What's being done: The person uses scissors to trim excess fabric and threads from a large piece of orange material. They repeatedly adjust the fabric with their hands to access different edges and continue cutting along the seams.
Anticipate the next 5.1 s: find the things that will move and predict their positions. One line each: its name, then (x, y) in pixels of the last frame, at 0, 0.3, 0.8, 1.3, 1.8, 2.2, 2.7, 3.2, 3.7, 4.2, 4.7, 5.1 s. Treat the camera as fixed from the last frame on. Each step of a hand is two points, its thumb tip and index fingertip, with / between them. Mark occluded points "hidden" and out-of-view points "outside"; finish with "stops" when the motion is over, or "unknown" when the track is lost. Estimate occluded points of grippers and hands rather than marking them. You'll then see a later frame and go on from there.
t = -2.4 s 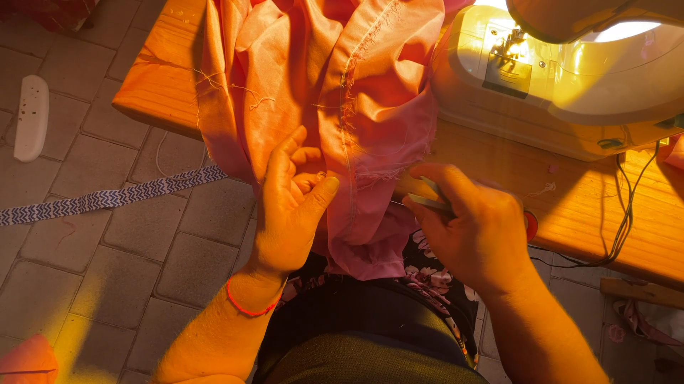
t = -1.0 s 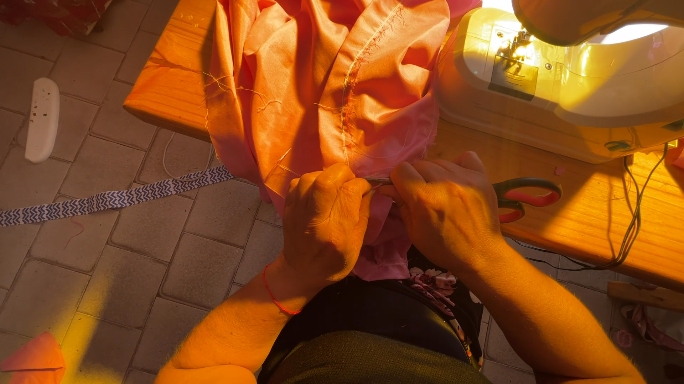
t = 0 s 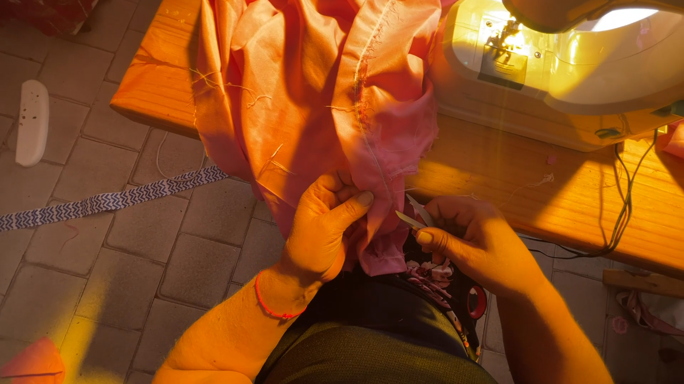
large orange-pink fabric: (318, 112) (329, 112) (329, 108) (330, 110) (333, 111) (329, 105) (329, 99) (343, 109) (340, 108) (349, 110) (352, 99) (347, 120)
red and black handled scissors: (449, 261) (454, 262) (454, 252) (450, 242) (460, 234) (478, 206) (478, 240) (528, 262) (495, 236) (501, 218) (489, 247) (525, 259)
left hand: (371, 196)/(361, 192) (390, 198)/(388, 193) (410, 199)/(409, 203) (414, 201)/(416, 199) (426, 201)/(429, 196) (393, 204)/(395, 202) (407, 129)/(387, 126) (390, 50)/(392, 49) (399, 68)/(391, 103) (439, 112)/(437, 97) (429, 61)/(443, 52) outside
right hand: (420, 234)/(430, 243) (422, 229)/(425, 241) (420, 223)/(423, 235) (424, 212)/(424, 228) (452, 192)/(438, 213) (442, 201)/(455, 165) (420, 239)/(408, 217) (460, 252)/(448, 230) (460, 231)/(450, 224) (435, 200)/(446, 193) (418, 236)/(433, 237) (448, 248)/(461, 240)

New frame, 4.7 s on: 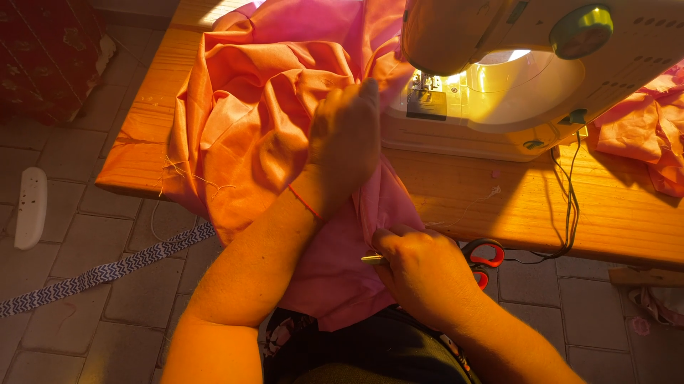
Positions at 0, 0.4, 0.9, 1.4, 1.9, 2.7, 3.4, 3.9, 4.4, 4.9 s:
large orange-pink fabric: (299, 149) (300, 166) (288, 159) (293, 168) (304, 169) (287, 172) (304, 174) (297, 174) (295, 172) (291, 177)
red and black handled scissors: (444, 262) (479, 268) (440, 227) (449, 236) (471, 237) (458, 237) (490, 231) (453, 221) (424, 195) (441, 197)
left hand: (361, 109)/(370, 100) (242, 53)/(242, 49) (355, 140)/(326, 94) (312, 89)/(331, 103) (290, 87)/(286, 83) (314, 112)/(313, 104) (269, 105)/(254, 86) (287, 154)/(323, 140) (324, 185)/(339, 162) (371, 181)/(364, 146)
right hand: (380, 262)/(392, 260) (410, 269)/(421, 259) (368, 217)/(404, 163) (370, 225)/(411, 169) (420, 215)/(416, 207) (378, 230)/(407, 158) (431, 203)/(424, 194) (394, 192)/(402, 178) (367, 165)/(386, 184) (394, 166)/(394, 187)

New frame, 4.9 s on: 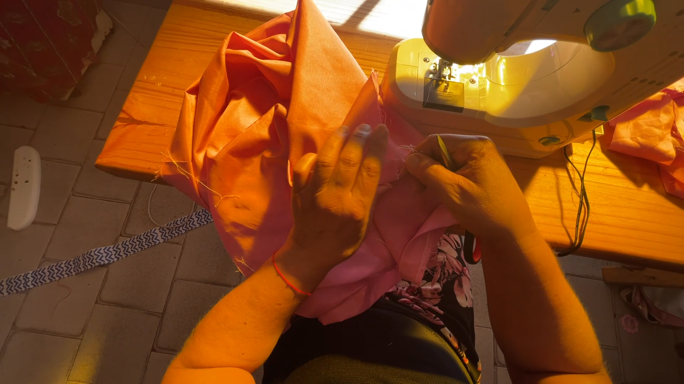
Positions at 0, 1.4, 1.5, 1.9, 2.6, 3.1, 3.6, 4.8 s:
large orange-pink fabric: (305, 165) (314, 165) stops
red and black handled scissors: (460, 192) (477, 179) (478, 180) (482, 180) (482, 200) (483, 215) (476, 212) (473, 199)
left hand: (387, 173)/(384, 135) (355, 206)/(421, 176) (354, 210)/(423, 175) (370, 170)/(377, 162) (378, 183)/(418, 161) (386, 190)/(425, 158) (403, 195)/(425, 163) (378, 184)/(411, 114)
right hand: (412, 158)/(410, 179) (443, 142)/(449, 161) (446, 141)/(449, 158) (449, 143)/(449, 163) (470, 177)/(487, 113) (428, 184)/(420, 169) (428, 182)/(423, 180) (444, 186)/(456, 183)

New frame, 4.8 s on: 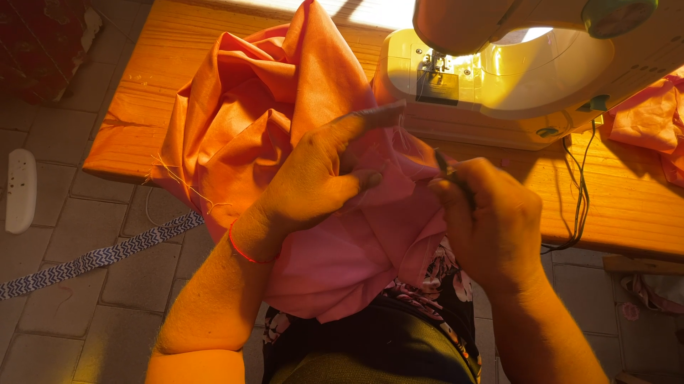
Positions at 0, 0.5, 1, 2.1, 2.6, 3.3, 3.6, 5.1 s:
red and black handled scissors: (468, 195) (466, 211) (488, 206) (421, 296) (460, 254) (427, 229) (422, 226) (424, 216)
left hand: (370, 183)/(402, 109) (358, 126)/(360, 69) (334, 174)/(365, 163) (350, 126)/(349, 146) (257, 93)/(269, 84) (348, 142)/(350, 144) (350, 145)/(341, 151) (384, 181)/(387, 171)
right hand: (439, 183)/(451, 179) (426, 169)/(427, 179) (462, 148)/(455, 154) (411, 326)/(387, 317) (461, 322)/(405, 259) (429, 269)/(447, 247) (420, 268)/(444, 244) (409, 257)/(441, 239)

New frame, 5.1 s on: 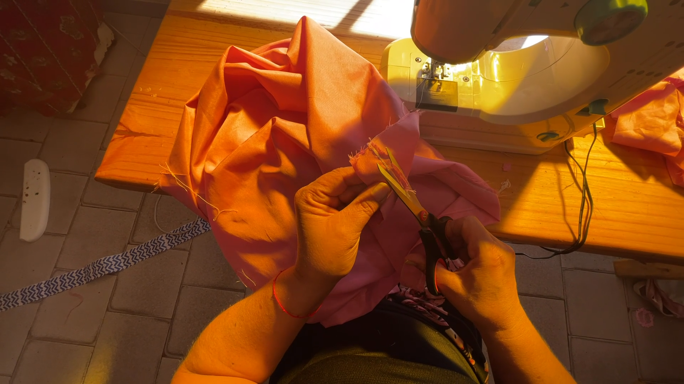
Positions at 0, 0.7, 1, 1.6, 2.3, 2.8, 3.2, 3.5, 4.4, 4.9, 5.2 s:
red and black handled scissors: (427, 222) (429, 223) (427, 221) (430, 219) (427, 218) (427, 219) (426, 218) (443, 213) (370, 10) (423, 84) (417, 180)
left hand: (386, 187)/(389, 178) (380, 172)/(383, 192) (381, 176)/(380, 189) (387, 183)/(384, 173) (388, 180)/(390, 185) (389, 180)/(392, 185) (387, 186)/(393, 182) (382, 176)/(385, 184) (363, 191)/(327, 214) (340, 144)/(341, 134) (370, 166)/(362, 165)
right hand: (413, 262)/(445, 245) (421, 257)/(448, 246) (415, 256)/(450, 243) (422, 253)/(454, 241) (414, 258)/(445, 240) (412, 256)/(447, 248) (411, 254)/(449, 249) (421, 263)/(446, 245) (395, 40)/(410, 31) (374, 132)/(403, 111) (393, 218)/(410, 198)

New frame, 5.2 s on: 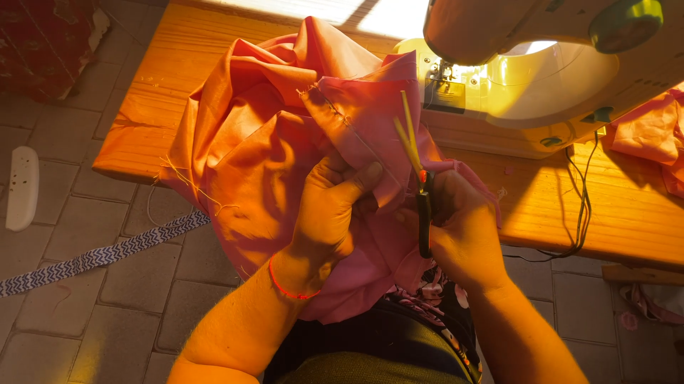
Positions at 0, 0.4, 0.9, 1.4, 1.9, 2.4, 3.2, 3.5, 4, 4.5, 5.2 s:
red and black handled scissors: (423, 181) (448, 214) (444, 211) (445, 214) (448, 217) (451, 217) stops
left hand: (378, 166)/(370, 165) (382, 186)/(388, 184) (383, 194)/(389, 207) (387, 195)/(380, 212) (376, 190)/(383, 176) (381, 193)/(384, 180) (381, 189)/(397, 198) (386, 188)/(398, 184) (383, 192)/(389, 189) (379, 188)/(385, 181) (382, 191)/(342, 135)
right hand: (398, 219)/(416, 199) (432, 257)/(461, 217) (470, 255)/(480, 241) (462, 247)/(478, 241) (442, 247)/(484, 247) (463, 242)/(472, 223) (456, 239)/(466, 212) (448, 238)/(478, 227) (476, 241)/(479, 232) (447, 239)/(481, 221) (446, 239)/(480, 233)

